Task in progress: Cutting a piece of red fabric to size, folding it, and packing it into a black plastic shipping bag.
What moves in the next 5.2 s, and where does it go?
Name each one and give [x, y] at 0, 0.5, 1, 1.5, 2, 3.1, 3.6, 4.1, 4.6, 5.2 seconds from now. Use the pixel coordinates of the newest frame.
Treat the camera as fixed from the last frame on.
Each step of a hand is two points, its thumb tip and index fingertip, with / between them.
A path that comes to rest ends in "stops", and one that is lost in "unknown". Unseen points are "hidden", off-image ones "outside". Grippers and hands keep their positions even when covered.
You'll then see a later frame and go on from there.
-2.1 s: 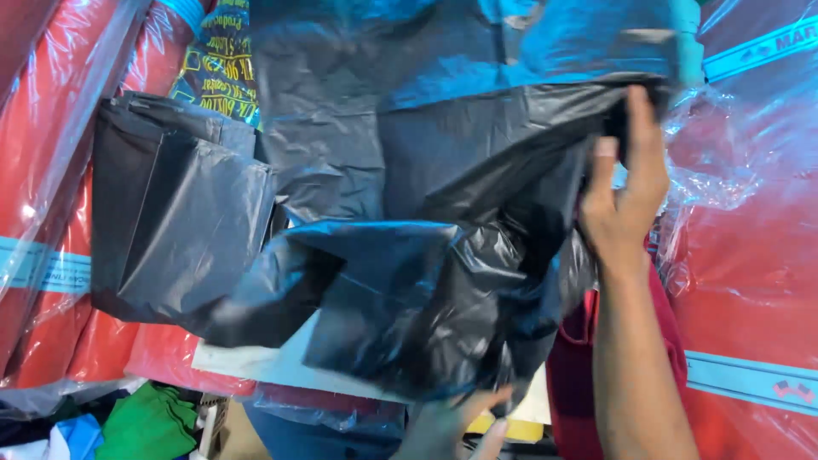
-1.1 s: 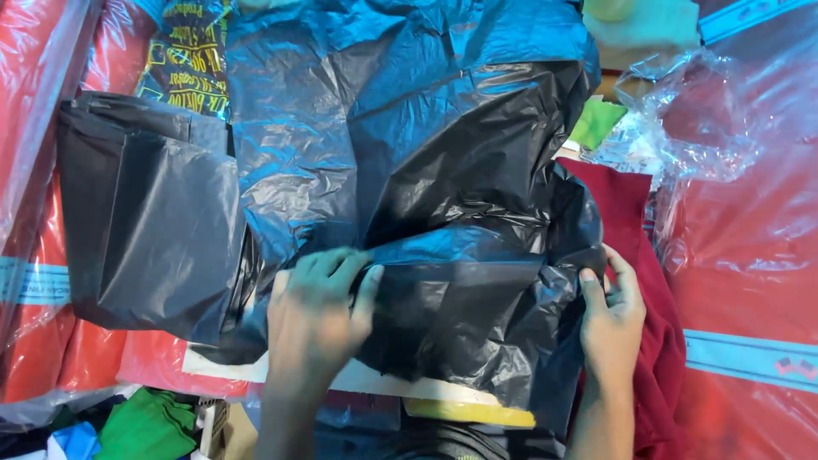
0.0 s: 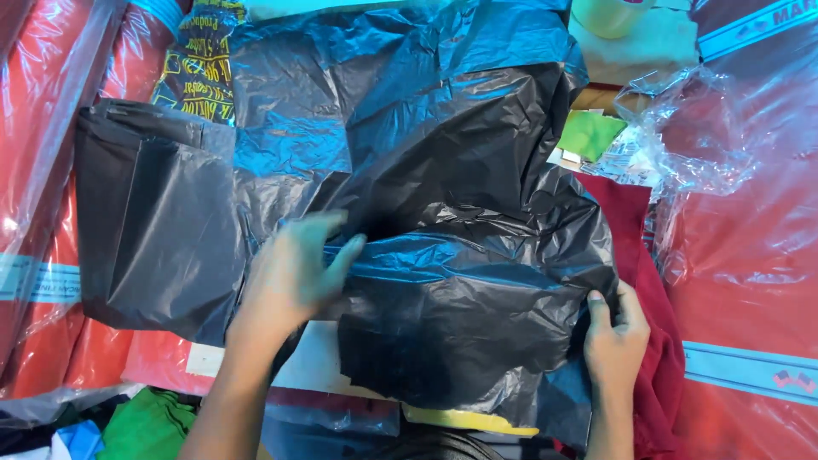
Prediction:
large black plastic sheet: [415, 204] [446, 223] [354, 178] [328, 191] [327, 194] [331, 197] [333, 197] [331, 196] [334, 203] [332, 204]
left hand: [361, 243]/[343, 218] [318, 118]/[313, 105] [314, 15]/outside [394, 270]/[386, 228] [418, 317]/[406, 267] [424, 316]/[408, 269] [426, 317]/[410, 270] [419, 325]/[412, 286] [400, 325]/[396, 290] [373, 315]/[359, 275]
right hand: [598, 296]/[598, 282] [594, 297]/[604, 281] [530, 276]/[556, 243] [522, 278]/[511, 261] [531, 301]/[519, 281] [523, 303]/[526, 271] [526, 305]/[528, 269] [529, 305]/[532, 268] [537, 304]/[538, 267] [543, 313]/[531, 272]

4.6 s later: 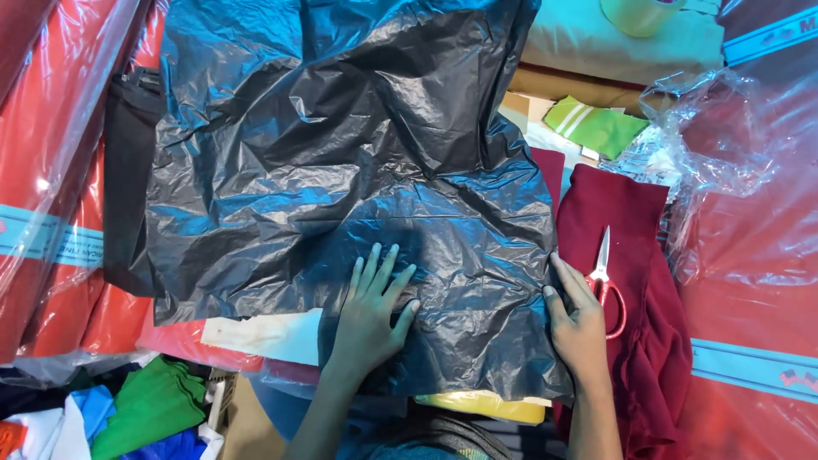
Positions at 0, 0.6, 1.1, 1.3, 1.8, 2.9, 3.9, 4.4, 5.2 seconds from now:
large black plastic sheet: [358, 179] [357, 180] [354, 186] [347, 196] [380, 230] [367, 196] [358, 178] [351, 167] [347, 156]
small folded dark red fabric: [550, 174] [550, 174] [550, 174] [550, 174] [550, 174] hidden hidden hidden [514, 220]
left hand: [416, 302]/[413, 268] [389, 292]/[378, 252] [404, 319]/[388, 278] [438, 339]/[423, 299] [410, 165]/[391, 110] [291, 148]/[287, 146] [461, 389]/[484, 341] [426, 280]/[427, 270] [358, 199]/[372, 200]
right hand: [551, 289]/[554, 254] [557, 299]/[548, 258] [561, 293]/[551, 238] [546, 307]/[516, 249] [576, 307]/[547, 259] [512, 309]/[529, 271] [529, 300]/[524, 287] [550, 260]/[539, 235] [502, 219]/[511, 201]

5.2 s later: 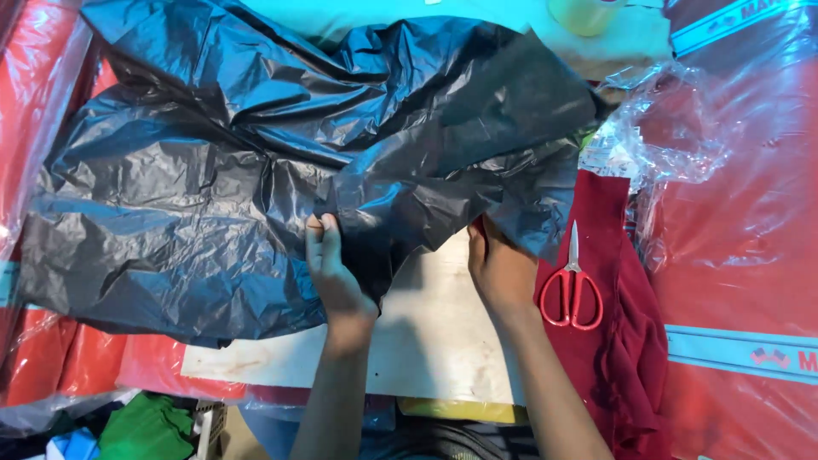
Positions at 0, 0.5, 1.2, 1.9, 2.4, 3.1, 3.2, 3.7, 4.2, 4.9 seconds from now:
large black plastic sheet: [313, 179] [318, 178] [316, 181] [322, 197] stops
small folded dark red fabric: [484, 229] [469, 276] [476, 334] [572, 330] [509, 337] [447, 312] [444, 312] [428, 326] [428, 324] [447, 342]
left hand: [324, 222]/[339, 222] [338, 227]/[336, 208] [350, 241]/[337, 225] [458, 339]/[463, 302] [442, 360]/[444, 316] [431, 315]/[431, 303] [427, 318]/[428, 303] [411, 327]/[415, 310] [412, 324]/[416, 305] [439, 339]/[438, 303]
right hand: [471, 229]/[480, 210] [464, 344]/[463, 311] [490, 340]/[490, 315] [574, 342]/[580, 312] [521, 335]/[540, 298] [527, 299]/[519, 281] [528, 296]/[527, 275] [537, 251]/[538, 231] [619, 263]/[642, 246] [463, 351]/[457, 327]

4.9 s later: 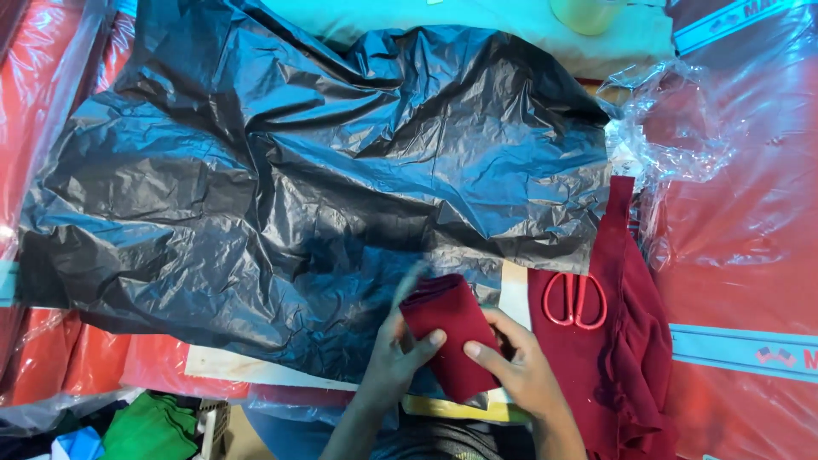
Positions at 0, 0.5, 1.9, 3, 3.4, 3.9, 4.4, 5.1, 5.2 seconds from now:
small folded dark red fabric: [451, 336] [437, 325] [437, 348] [427, 346] [433, 345] [441, 346] [432, 338] [420, 341] [418, 342]
left hand: [444, 333]/[442, 297] [408, 317]/[389, 288] [424, 348]/[418, 311] [375, 373]/[365, 357] [378, 380]/[369, 365] [443, 364]/[439, 349] [482, 377]/[476, 351] [514, 346]/[500, 322] [507, 335]/[491, 318]
right hand: [467, 344]/[461, 321] [476, 329]/[482, 291] [449, 361]/[457, 319] [440, 383]/[437, 339] [449, 404]/[456, 397] [536, 325]/[535, 311] [557, 309]/[591, 280] [559, 347]/[563, 323] [558, 340]/[563, 314]

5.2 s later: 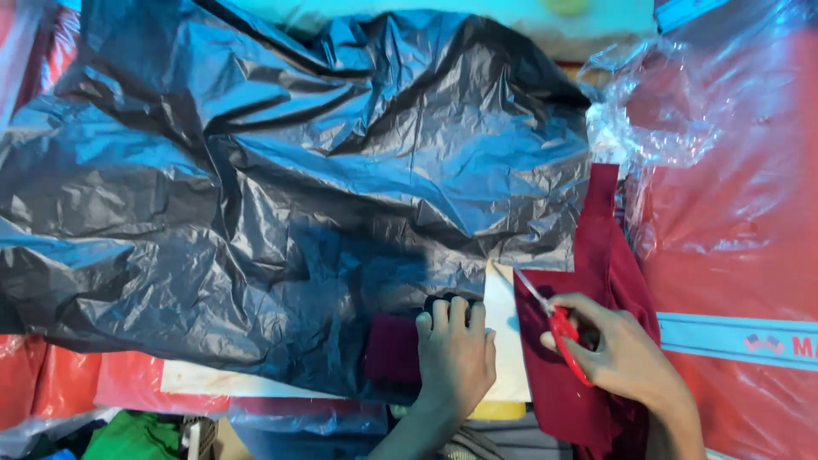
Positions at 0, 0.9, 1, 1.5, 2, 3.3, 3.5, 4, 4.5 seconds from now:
red-handled scissors: [557, 321] [547, 323] [544, 320] [535, 318] [533, 317] [532, 311] [532, 309] [529, 308] [523, 306]
left hand: [494, 336]/[478, 319] [484, 320]/[478, 310] [483, 316]/[476, 308] [480, 320]/[473, 324] [495, 320]/[480, 318] [485, 317]/[478, 312] stops
right hand: [546, 341]/[551, 314] [540, 336]/[537, 337] [534, 332]/[529, 335] [531, 333]/[512, 321] [528, 333]/[511, 318] [529, 329]/[513, 310] [526, 327]/[512, 312] [522, 323]/[510, 314] [516, 323]/[506, 317]

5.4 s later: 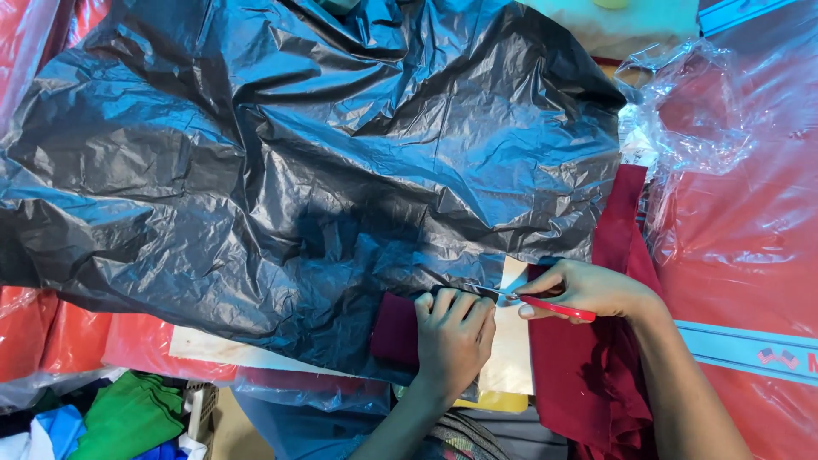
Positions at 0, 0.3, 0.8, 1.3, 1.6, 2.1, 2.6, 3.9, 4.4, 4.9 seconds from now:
small folded dark red fabric: [404, 330] [404, 330] [404, 329] [402, 328] [403, 329] [401, 331] [400, 330] [401, 334] [427, 339] [425, 335]
red-handled scissors: [527, 300] [522, 300] [504, 294] [481, 290] [466, 286] [445, 284] [430, 282] [491, 281] [528, 307] [496, 300]
left hand: [493, 309]/[491, 303] [494, 309]/[491, 304] [498, 312]/[491, 304] [494, 303]/[491, 302] [496, 307]/[492, 303] [496, 307]/[492, 303] [493, 308]/[491, 305] [495, 320]/[493, 305] [403, 375]/[405, 354] [443, 404]/[450, 387]
right hand: [518, 318]/[512, 319] [513, 318]/[513, 320] [496, 310]/[510, 313] [479, 306]/[470, 293] [464, 300]/[453, 288] [445, 295]/[437, 288] [428, 292]/[421, 284] [487, 298]/[480, 276] [505, 319]/[526, 304] [491, 311]/[498, 293]

